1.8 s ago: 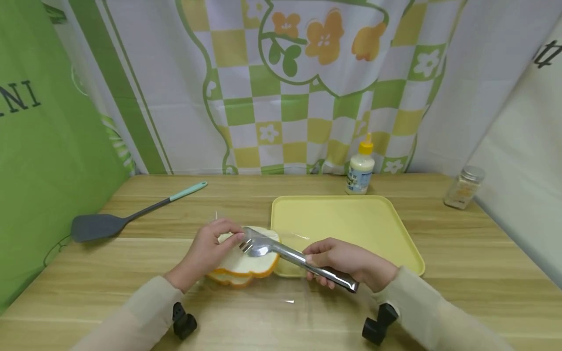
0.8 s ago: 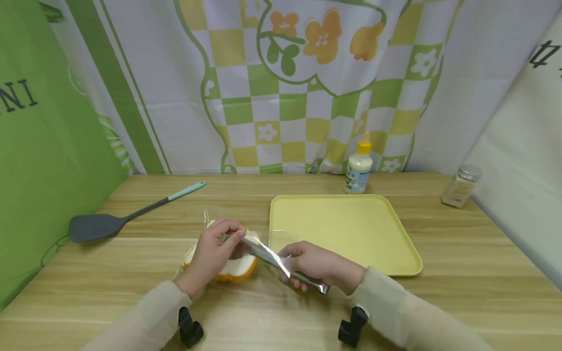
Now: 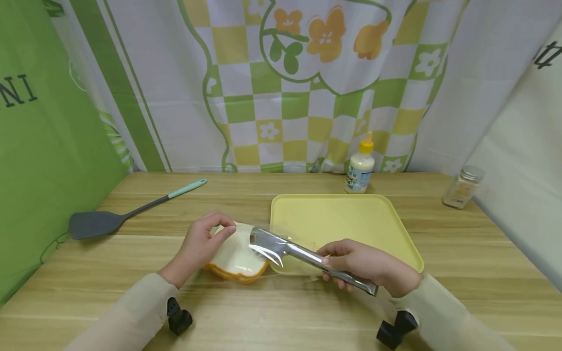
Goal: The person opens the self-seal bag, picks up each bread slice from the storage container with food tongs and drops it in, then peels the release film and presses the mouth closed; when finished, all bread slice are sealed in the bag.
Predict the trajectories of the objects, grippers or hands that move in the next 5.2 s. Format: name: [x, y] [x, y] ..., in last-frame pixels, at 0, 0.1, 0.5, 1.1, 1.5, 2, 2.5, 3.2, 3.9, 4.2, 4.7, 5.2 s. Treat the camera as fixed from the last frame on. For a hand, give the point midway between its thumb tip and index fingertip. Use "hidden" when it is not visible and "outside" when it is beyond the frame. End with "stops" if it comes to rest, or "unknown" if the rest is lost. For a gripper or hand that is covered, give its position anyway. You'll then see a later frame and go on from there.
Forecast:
metal food tongs: [309, 256] [312, 258] [303, 257] [327, 251] [354, 244] [398, 237] [425, 236] [451, 235] [450, 238] [451, 239] [464, 236] [464, 236]
clear self-seal bag: [252, 252] [254, 251] [251, 257] [249, 250] [245, 248] [247, 245] [245, 244] [244, 244] [245, 246] [244, 247] [246, 246] [252, 244]
left hand: [240, 227] [244, 229] [254, 235] [239, 227] [232, 221] [226, 218] [223, 218] [222, 220] [226, 223] [226, 220] [257, 178] [294, 200]
right hand: [318, 260] [322, 261] [310, 262] [334, 253] [360, 248] [401, 241] [426, 239] [455, 236] [452, 237] [454, 237] [435, 219] [399, 214]

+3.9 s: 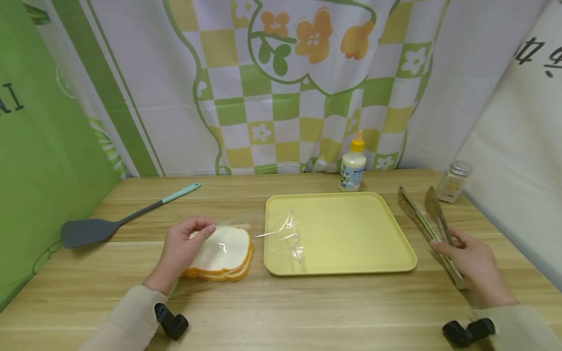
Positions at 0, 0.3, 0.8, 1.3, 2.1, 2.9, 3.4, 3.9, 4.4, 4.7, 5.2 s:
clear self-seal bag: [239, 248] [238, 248] [240, 248] [246, 246] [250, 244] [247, 248] stops
white bread slice with orange crust: [220, 277] [219, 277] [227, 277] [227, 277] [227, 277] [249, 260] [249, 262] [249, 261] [250, 262] [249, 261] [244, 264]
left hand: [220, 225] [220, 223] [249, 179] [287, 201] [286, 215] [287, 218] [286, 218] [284, 216] [286, 219] [286, 219] [278, 216]
right hand: [443, 231] [445, 231] [425, 214] [390, 210] [309, 202] [298, 217] [298, 221] [294, 217] [297, 224] [299, 224] [309, 221]

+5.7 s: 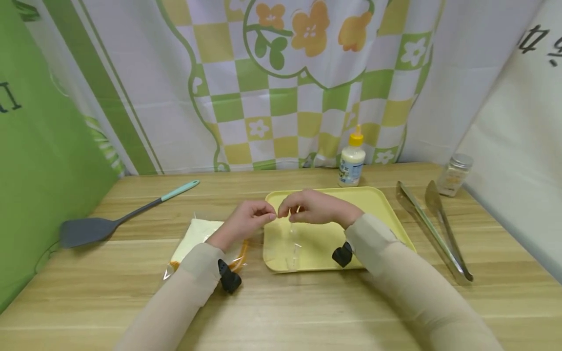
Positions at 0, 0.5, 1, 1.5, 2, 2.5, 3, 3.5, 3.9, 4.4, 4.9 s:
left hand: [280, 216] [280, 219] [280, 220] [280, 218] [276, 214] [278, 217] [279, 218] [281, 215] [285, 212] [279, 207] [277, 204]
right hand: [288, 218] [291, 225] [293, 226] [295, 221] [297, 213] [289, 219] [292, 217] [295, 217] [298, 217] [305, 220] [319, 224]

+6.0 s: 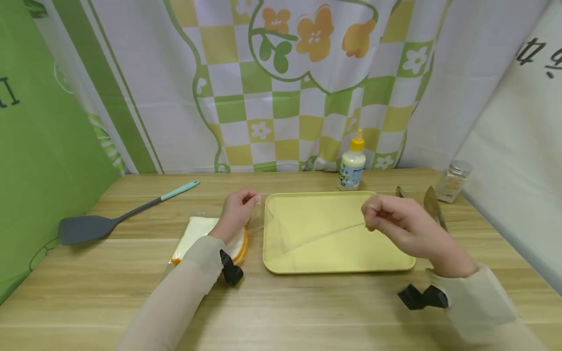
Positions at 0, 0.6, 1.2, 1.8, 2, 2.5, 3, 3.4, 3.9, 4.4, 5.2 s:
clear self-seal bag: [239, 242] [238, 242] [238, 241] [239, 241] [239, 241] [238, 241] [225, 213] [215, 198] [246, 192] [251, 195] [249, 197]
white bread slice with orange crust: [205, 238] [204, 238] [204, 238] [204, 238] [204, 237] [204, 238] [217, 224] [211, 212] [238, 212] [243, 217] [259, 217]
white bread slice with orange crust: [241, 254] [241, 255] [240, 254] [240, 254] [240, 254] [240, 254] [233, 227] [226, 206] [247, 184] [246, 187] [258, 186]
thin clear release film strip: [324, 236] [352, 229] [352, 277] [353, 287] stops
left hand: [264, 198] [263, 197] [261, 196] [260, 196] [261, 196] [260, 194] [238, 164] [219, 137] [232, 132] [239, 135] [199, 157]
right hand: [371, 223] [416, 213] [389, 269] [405, 277] [408, 273] [402, 255] [354, 251] [334, 249] [317, 205] [310, 169] [298, 151]

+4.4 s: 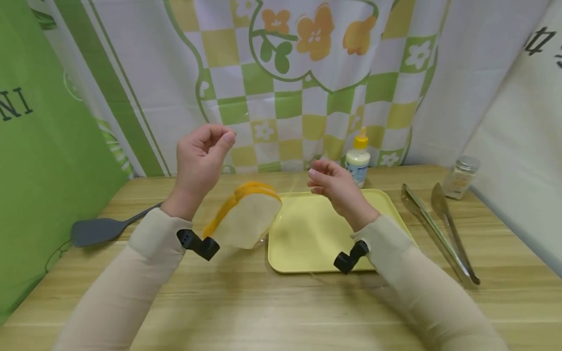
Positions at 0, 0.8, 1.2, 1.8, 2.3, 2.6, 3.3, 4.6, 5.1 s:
clear self-seal bag: [253, 196] [251, 198] [255, 194] [264, 201] [266, 203] [268, 205] [270, 210] [272, 209] [275, 208]
white bread slice with orange crust: [245, 218] [262, 217] [267, 212] [273, 223] [274, 225] stops
white bread slice with orange crust: [248, 188] [260, 187] [264, 185] [270, 193] [272, 195] [273, 198] [275, 204] [277, 200] [278, 200]
left hand: [239, 137] [201, 160] [205, 158] [210, 163] [211, 166] [212, 169] [211, 181] [219, 176] [226, 174]
right hand: [313, 169] [299, 151] [310, 142] [319, 145] [325, 148] [331, 153] [343, 164] [306, 145] [239, 177]

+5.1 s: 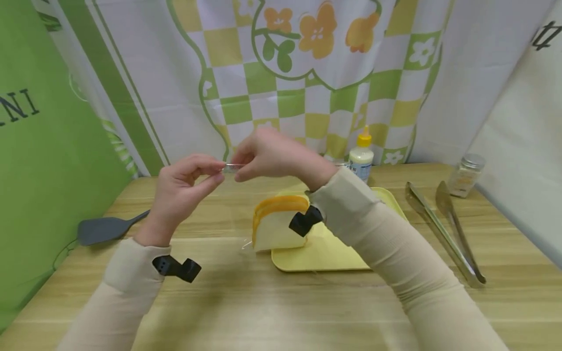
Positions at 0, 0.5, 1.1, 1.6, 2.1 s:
clear self-seal bag: [278, 208] [277, 208] [274, 207] [273, 207] [238, 209]
white bread slice with orange crust: [279, 227] [282, 227] [277, 227] [277, 227] [246, 229]
white bread slice with orange crust: [281, 199] [281, 199] [276, 199] [276, 198] [243, 195]
left hand: [229, 174] [226, 173] [220, 175] [218, 173] [166, 165]
right hand: [242, 177] [273, 178] [319, 172] [329, 167] [298, 161]

